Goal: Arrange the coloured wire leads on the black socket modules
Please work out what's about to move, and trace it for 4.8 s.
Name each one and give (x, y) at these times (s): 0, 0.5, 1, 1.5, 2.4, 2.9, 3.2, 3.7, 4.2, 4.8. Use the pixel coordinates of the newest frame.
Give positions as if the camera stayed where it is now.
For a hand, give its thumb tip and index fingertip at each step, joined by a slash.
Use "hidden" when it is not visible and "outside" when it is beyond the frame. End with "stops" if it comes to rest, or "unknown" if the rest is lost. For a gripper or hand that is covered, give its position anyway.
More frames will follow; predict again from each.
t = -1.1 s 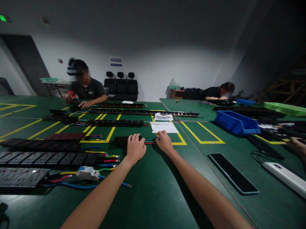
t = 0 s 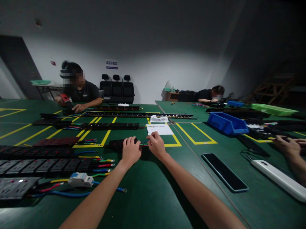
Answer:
right hand: (151, 140)/(147, 138) (151, 140)/(149, 138) (151, 142)/(151, 143) (151, 140)/(153, 142) (151, 138)/(151, 138) (151, 138)/(151, 138) (151, 138)/(153, 142) (151, 139)/(152, 143) (157, 134)/(157, 137) (152, 139)/(153, 142)

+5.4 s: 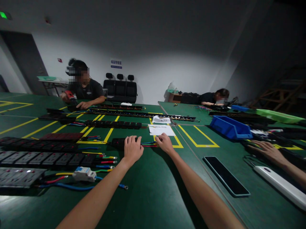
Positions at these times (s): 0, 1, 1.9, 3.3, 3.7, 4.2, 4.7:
black socket module with coloured leads: (126, 143) (126, 143) (127, 143) (128, 135) (110, 130) (85, 129) (81, 128)
left hand: (141, 145)/(141, 137) (141, 146)/(142, 140) (141, 145)/(142, 138) (142, 141)/(143, 137) (121, 134)/(124, 130) (101, 129)/(96, 125) (80, 143)/(82, 135)
right hand: (156, 137)/(157, 142) (154, 139)/(157, 145) (159, 134)/(158, 142) (170, 132)/(165, 138) (168, 132)/(164, 138) (166, 133)/(162, 139) (166, 133)/(162, 139)

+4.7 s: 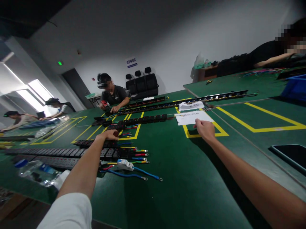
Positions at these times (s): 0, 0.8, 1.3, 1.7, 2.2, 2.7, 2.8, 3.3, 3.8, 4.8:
dark red socket module with coloured leads: (103, 137) (152, 134) (155, 134) (153, 135) (151, 135) (154, 134) stops
left hand: (118, 139)/(118, 133) (167, 132)/(165, 128) (179, 132)/(172, 130) (178, 135)/(171, 127) (176, 136)/(172, 130) (175, 135)/(172, 129) (174, 135)/(172, 129) (174, 135)/(172, 129) (174, 135)/(172, 129) (174, 137)/(172, 128)
right hand: (197, 120)/(194, 127) (196, 121)/(194, 128) (196, 120)/(193, 128) (195, 121)/(193, 129) (190, 124)/(191, 132) (187, 124)/(190, 131) (188, 123)/(190, 131) (182, 128)/(186, 130) (185, 130)/(185, 132) (187, 129)/(188, 130)

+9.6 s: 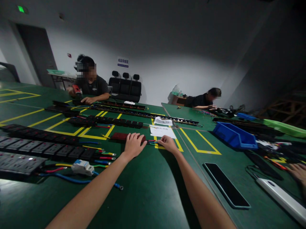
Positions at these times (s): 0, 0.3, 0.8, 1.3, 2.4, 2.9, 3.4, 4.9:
right hand: (158, 140)/(161, 142) (158, 143)/(161, 143) (160, 139)/(164, 142) (160, 139)/(164, 142) (154, 137)/(155, 141) (157, 135)/(158, 142) (158, 137)/(158, 141) (156, 137)/(155, 139)

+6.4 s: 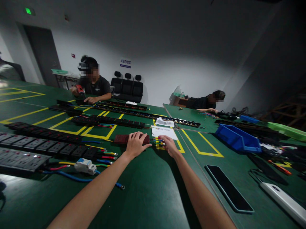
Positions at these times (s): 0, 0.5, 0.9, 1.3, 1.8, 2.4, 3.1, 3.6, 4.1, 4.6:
right hand: (160, 137)/(159, 138) (155, 142)/(158, 141) (156, 143)/(159, 144) (156, 143)/(159, 144) (155, 143)/(159, 145) (155, 143)/(159, 144) (155, 143)/(159, 144) (155, 143)/(159, 145) stops

